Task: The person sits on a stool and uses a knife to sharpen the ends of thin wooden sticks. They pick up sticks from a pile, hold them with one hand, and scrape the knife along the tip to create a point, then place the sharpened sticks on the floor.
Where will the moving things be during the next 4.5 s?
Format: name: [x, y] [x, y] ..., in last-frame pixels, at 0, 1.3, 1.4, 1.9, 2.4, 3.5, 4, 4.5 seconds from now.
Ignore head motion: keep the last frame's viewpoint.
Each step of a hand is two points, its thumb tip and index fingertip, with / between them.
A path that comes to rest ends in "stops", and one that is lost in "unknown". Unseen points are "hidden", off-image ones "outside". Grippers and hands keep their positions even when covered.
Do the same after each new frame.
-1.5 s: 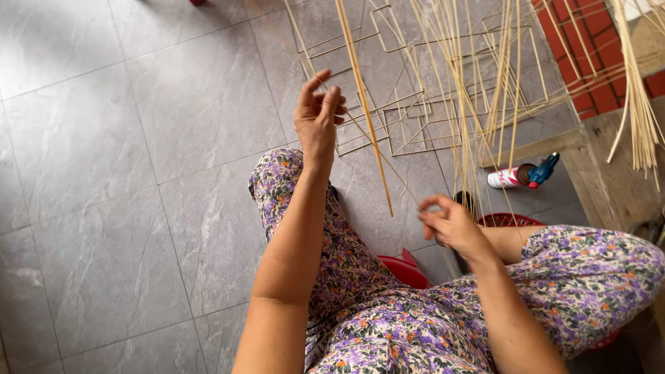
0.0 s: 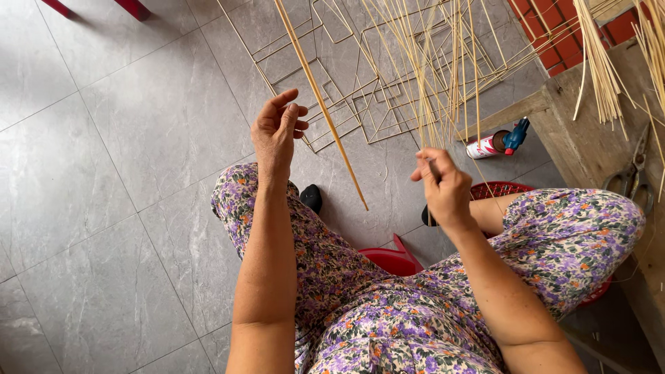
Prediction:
black-handled knife: [432, 192] [443, 152] [448, 155] [452, 216] [428, 252] [417, 268] [428, 257] [434, 244]
long bamboo stick: [317, 93] [311, 94] [310, 92] [319, 91] [289, 84] [303, 218] [360, 235] [388, 213]
left hand: [293, 105]/[295, 93] [329, 124]/[321, 135] [329, 127]/[322, 135] [327, 127]/[324, 131] [299, 129]/[301, 132] [320, 245]/[327, 249] [366, 273]/[372, 258] [347, 237]/[351, 230]
right hand: [421, 158]/[421, 153] [432, 148]/[434, 142] [435, 150]/[435, 143] [439, 183]/[426, 182] [410, 239]/[405, 216] [383, 273]/[381, 265] [397, 256]/[393, 247] [414, 233]/[406, 226]

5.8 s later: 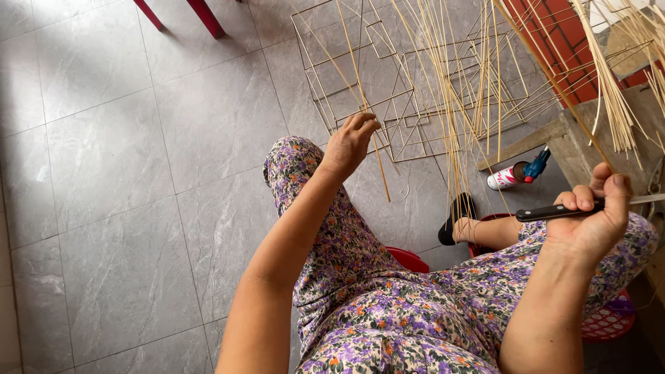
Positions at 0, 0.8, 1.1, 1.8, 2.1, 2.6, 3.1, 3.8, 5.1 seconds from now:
black-handled knife: [594, 207] [580, 200] [532, 193] [422, 217] [426, 232] [420, 244] [420, 244] [417, 238] [437, 202]
long bamboo stick: [551, 78] [484, 91] [411, 160] [385, 188] [391, 192] [394, 195] [395, 195] [394, 193] [382, 170]
left hand: [369, 132]/[376, 125] [359, 143]/[373, 133] [406, 220]/[412, 211] [394, 199]/[398, 178] [397, 199]/[401, 182] [402, 203]/[400, 185] [402, 202]/[402, 185] [396, 194]/[398, 179] [360, 182]/[380, 164]
right hand: [623, 177]/[619, 177] [599, 169]/[600, 171] [519, 172]/[522, 171] [417, 205]/[401, 180] [442, 217]/[421, 164] [434, 227]/[416, 183] [432, 227]/[417, 184] [425, 217]/[409, 177] [446, 182]/[431, 151]

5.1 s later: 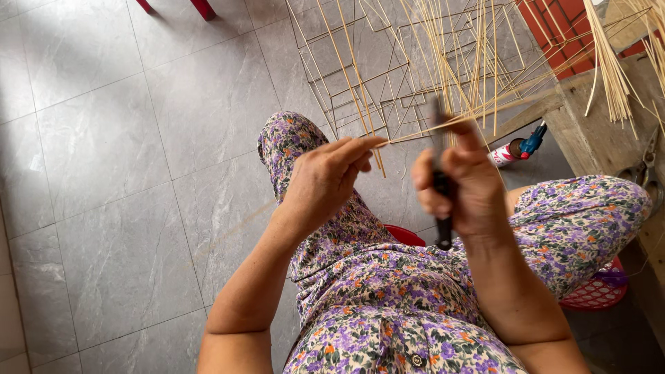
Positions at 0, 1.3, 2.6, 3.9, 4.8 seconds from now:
black-handled knife: [441, 175] [466, 133] [473, 168] [425, 188] [650, 279]
long bamboo stick: [384, 143] [439, 133] [458, 160] [405, 172] [336, 192]
left hand: [362, 157]/[383, 137] [365, 206]/[376, 229] [432, 170]/[439, 192] [391, 177]/[392, 189] [350, 157]/[356, 150]
right hand: [450, 153]/[434, 122] [455, 134]/[467, 98] [467, 168]/[472, 136] [405, 187]/[397, 176] outside

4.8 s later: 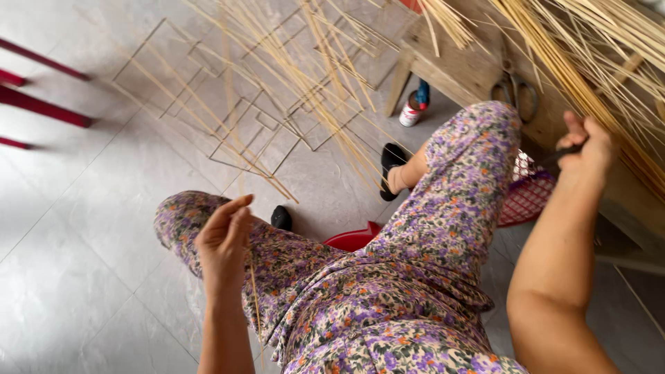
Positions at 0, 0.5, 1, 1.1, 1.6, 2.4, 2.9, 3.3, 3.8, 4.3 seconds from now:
black-handled knife: [569, 151] [458, 114] [394, 132] [388, 133] [300, 247] [354, 175] [360, 146] [360, 137] [361, 139] [331, 139]
long bamboo stick: [250, 249] [320, 222] [256, 241] [209, 232] [195, 184] [297, 125] [318, 90] hidden hidden hidden
left hand: [243, 211]/[248, 199] [301, 250]/[304, 240] [253, 258]/[255, 249] [209, 243]/[218, 233] [146, 131]/[150, 130] [158, 129]/[146, 117] [170, 134]/[172, 125] [172, 132]/[175, 125] [173, 128]/[177, 122] [193, 120]/[198, 115]
right hand: [596, 112]/[587, 110] [445, 98]/[422, 83] [373, 113]/[358, 104] [368, 112]/[349, 102] [272, 258]/[265, 257] [327, 161]/[325, 163] [341, 128]/[338, 131] [348, 124]/[345, 126] [352, 129]/[350, 129] [313, 139]/[308, 134]

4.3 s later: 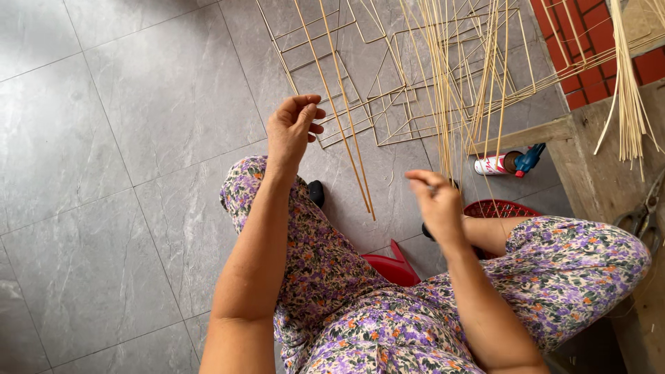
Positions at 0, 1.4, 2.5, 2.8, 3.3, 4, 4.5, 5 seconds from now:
black-handled knife: [433, 194] [416, 251] [474, 342] [463, 340] [456, 347] [455, 348] [455, 349] [470, 352]
long bamboo stick: [346, 106] [327, 226] [355, 320] [355, 319] [358, 330] [356, 331] [353, 330] [366, 323]
left hand: [311, 105]/[318, 99] [373, 279]/[394, 248] [417, 305]/[439, 286] [418, 302]/[439, 283] [424, 300]/[442, 290] [423, 301]/[441, 291] [424, 297]/[445, 289] [433, 305]/[451, 291]
right hand: [415, 183]/[412, 174] [390, 246]/[386, 251] [501, 347]/[471, 252] [480, 331]/[462, 270] [478, 334]/[460, 274] [471, 333]/[458, 278] [473, 332]/[458, 278] [495, 334]/[480, 277]

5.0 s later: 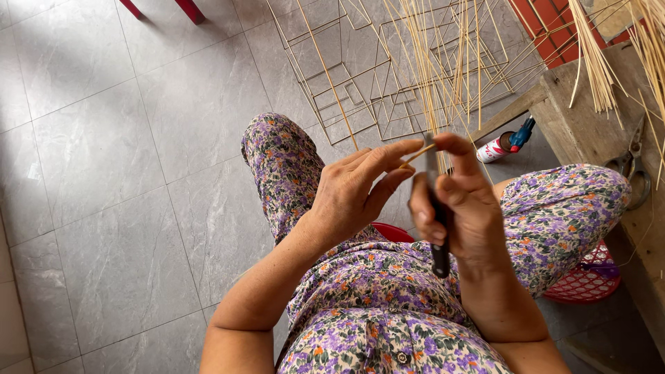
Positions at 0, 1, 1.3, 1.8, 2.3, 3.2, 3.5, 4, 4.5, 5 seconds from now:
black-handled knife: [435, 205] [418, 203] [425, 199] [430, 195] [421, 197] [459, 84] [420, 134] [456, 153] [435, 151] [471, 149]
long bamboo stick: [348, 197] [375, 170] [384, 162] [397, 156] [413, 140] [450, 74] [386, 115] [437, 141] [438, 126] [451, 134]
left hand: [404, 173]/[412, 141] [393, 166]/[400, 142] [388, 171]/[399, 142] [390, 171]/[399, 148] [378, 175]/[395, 152] [328, 129]/[347, 112] [355, 159]/[375, 166] [365, 213]/[372, 226] [349, 215]/[372, 222] [367, 205]/[373, 227]
right hand: [452, 178]/[439, 136] [428, 169]/[412, 140] [431, 165]/[416, 135] [437, 164]/[421, 132] [425, 163]/[410, 142] [458, 100]/[454, 96] [390, 137]/[406, 100] [448, 139]/[446, 114] [427, 152]/[428, 129] [462, 136]/[464, 111]

